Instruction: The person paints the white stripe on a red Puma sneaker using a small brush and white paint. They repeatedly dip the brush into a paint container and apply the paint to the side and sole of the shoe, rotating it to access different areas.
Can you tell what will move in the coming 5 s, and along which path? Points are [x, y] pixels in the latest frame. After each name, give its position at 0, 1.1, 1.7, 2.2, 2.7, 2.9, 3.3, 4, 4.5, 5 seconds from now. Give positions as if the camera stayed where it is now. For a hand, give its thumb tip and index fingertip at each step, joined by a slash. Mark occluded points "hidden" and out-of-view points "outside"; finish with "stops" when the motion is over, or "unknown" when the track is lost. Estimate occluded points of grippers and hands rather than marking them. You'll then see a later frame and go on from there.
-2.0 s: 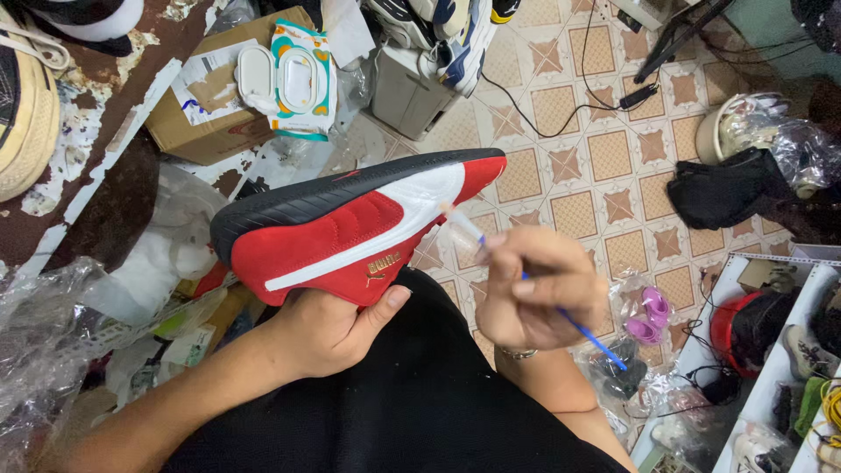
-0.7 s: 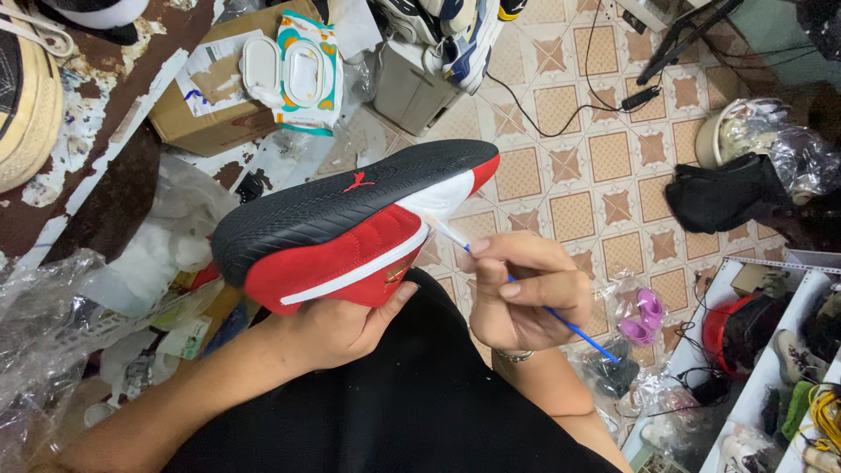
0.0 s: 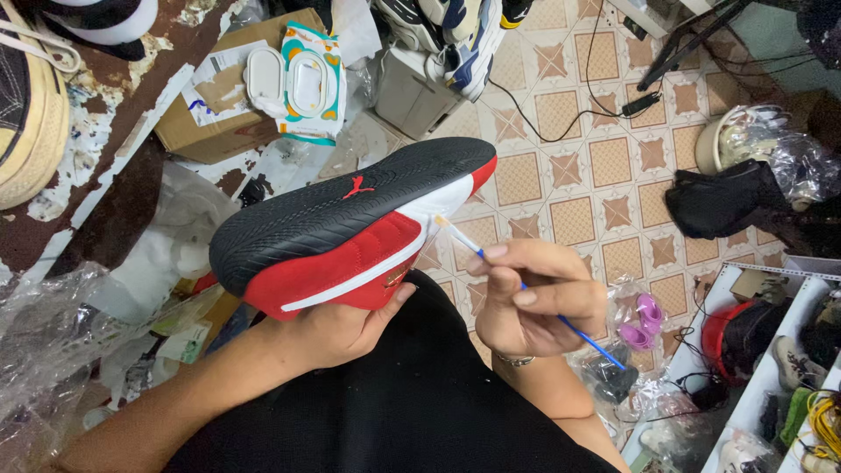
red Puma sneaker: [348, 229] [336, 221] [328, 236] [313, 251] [303, 247] [302, 240] [301, 221] [306, 212] [328, 223] hidden
small blue paintbrush: [528, 290] [524, 264] outside outside outside outside outside [525, 245] [536, 276] [542, 303]
left hand: [410, 292]/[416, 256] [385, 283]/[390, 248] [303, 263]/[308, 279] [281, 278]/[299, 253] [278, 274]/[293, 239] [278, 266]/[291, 231] [281, 256]/[300, 226] [369, 267]/[370, 238] [391, 282]/[392, 255] unknown
right hand: [497, 271]/[536, 287] [496, 238]/[527, 257] outside outside outside outside outside [508, 242]/[545, 245] [507, 273]/[551, 277] [513, 297]/[563, 303]

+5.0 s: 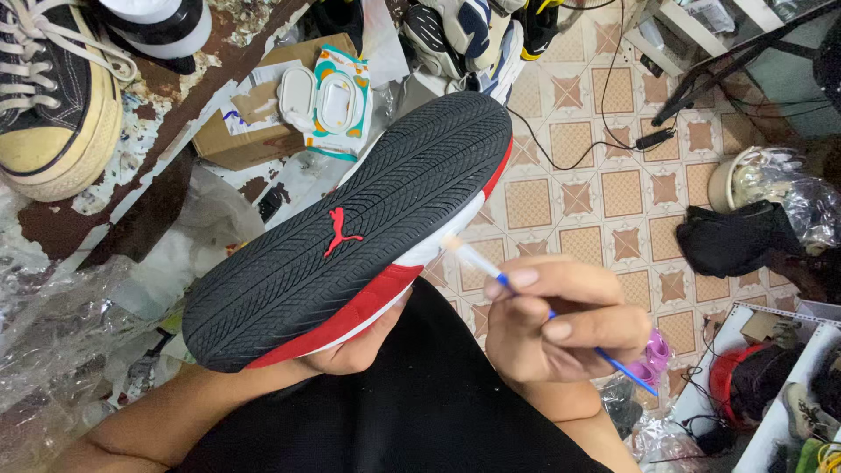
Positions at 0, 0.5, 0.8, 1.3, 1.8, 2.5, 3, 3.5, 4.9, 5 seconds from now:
small blue paintbrush: [551, 314] [570, 316] [573, 316] [535, 342] [537, 350] [530, 348] [528, 358] [521, 356] [547, 332] [543, 346]
right hand: [524, 307]/[571, 316] [536, 307]/[585, 317] [540, 306]/[586, 318] [489, 318]/[544, 335] [491, 327]/[545, 339] [478, 317]/[525, 335] [475, 328]/[521, 351] [468, 317]/[512, 340] [501, 287]/[550, 314] [489, 311]/[533, 338]

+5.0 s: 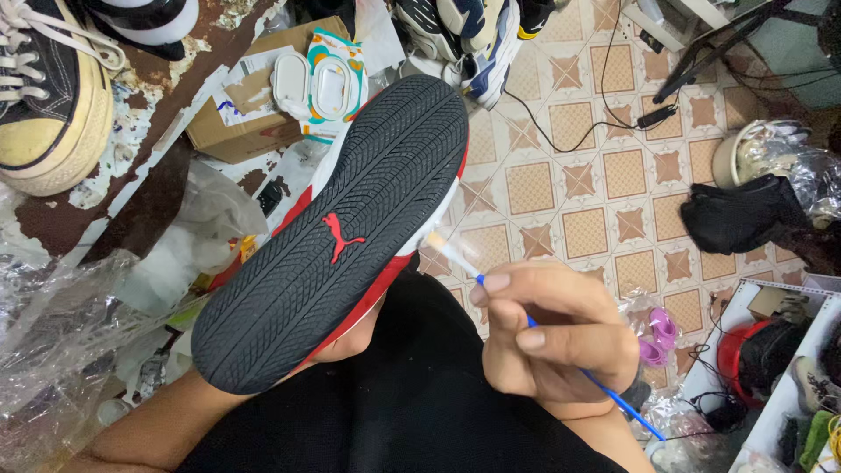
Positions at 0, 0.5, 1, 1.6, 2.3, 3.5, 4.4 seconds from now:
small blue paintbrush: [545, 336] [529, 289] [521, 286] [516, 281] [518, 283] [516, 288] [501, 275]
right hand: [489, 301]/[535, 328] [495, 265]/[536, 279] [476, 263]/[517, 277] [476, 261]/[516, 272] [474, 257]/[514, 275] [477, 262]/[523, 283] [461, 245]/[495, 266]

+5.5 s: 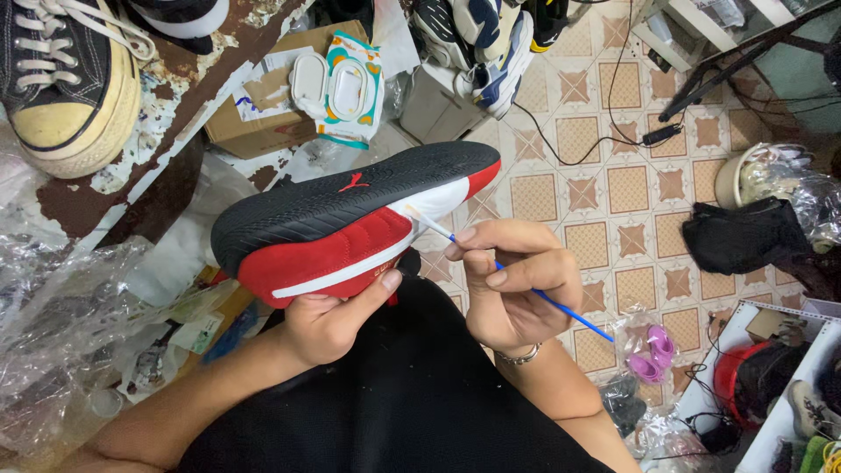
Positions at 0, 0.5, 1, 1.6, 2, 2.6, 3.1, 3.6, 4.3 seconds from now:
red Puma sneaker: [350, 225] [349, 227] [335, 212] [343, 241] [325, 248] [323, 242] [376, 212] [405, 219] [393, 226]
small blue paintbrush: [509, 272] [508, 274] [518, 267] outside outside [425, 2] [551, 282] [552, 303] [524, 302]
left hand: [393, 281]/[403, 248] [394, 283]/[402, 243] [371, 263]/[378, 233] [321, 262]/[328, 231] [296, 267]/[306, 237] [279, 213]/[303, 194] [376, 157]/[377, 166] [429, 163]/[397, 168] [430, 157]/[393, 161]
right hand: [473, 256]/[502, 270] [472, 257]/[501, 271] [484, 248]/[516, 264] outside outside outside/[406, 3] [526, 264]/[560, 272] [515, 285]/[554, 290] [489, 287]/[524, 295]

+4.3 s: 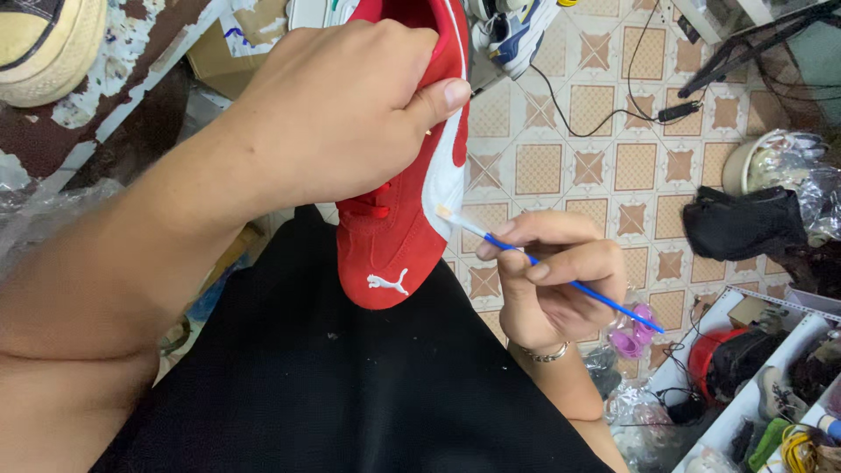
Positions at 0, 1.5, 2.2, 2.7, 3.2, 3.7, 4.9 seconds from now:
red Puma sneaker: [407, 171] [398, 153] [399, 156] [396, 158] [385, 154] [361, 188] [319, 183]
small blue paintbrush: [549, 271] [534, 266] [529, 271] [528, 262] [522, 263] outside outside
left hand: [461, 88]/[413, 92] [457, 97]/[404, 109] [456, 98]/[405, 108] [450, 101]/[399, 111] [431, 98]/[376, 114] [336, 173]/[347, 146] [255, 144]/[282, 132]
right hand: [511, 250]/[549, 263] [495, 241]/[523, 258] [486, 245]/[516, 263] [489, 238]/[519, 256] [485, 242]/[515, 260] outside outside

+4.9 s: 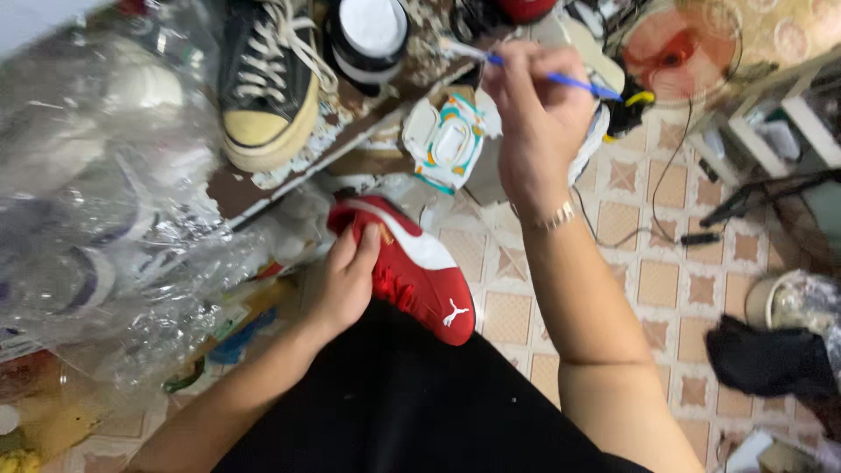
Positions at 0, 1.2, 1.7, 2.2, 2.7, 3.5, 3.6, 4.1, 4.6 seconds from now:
red Puma sneaker: [410, 265] [523, 253] [521, 249] [524, 247] [519, 244] stops
small blue paintbrush: [531, 70] [618, 360] [616, 359] [611, 356] [611, 360] [607, 353] [610, 362] stops
left hand: [373, 231]/[387, 222] [546, 217]/[513, 230] [544, 210]/[519, 222] [539, 214]/[510, 226] [528, 221]/[502, 230] [517, 233]/[498, 239] [519, 236]/[501, 240] [513, 249]/[497, 247] [511, 262]/[498, 253]
right hand: [514, 57]/[535, 72] [595, 333]/[619, 354] [592, 332]/[616, 353] [591, 334]/[617, 356] [585, 335]/[613, 355] [583, 331]/[610, 352] [584, 336]/[611, 354] [581, 337]/[611, 357] [588, 340]/[614, 357]

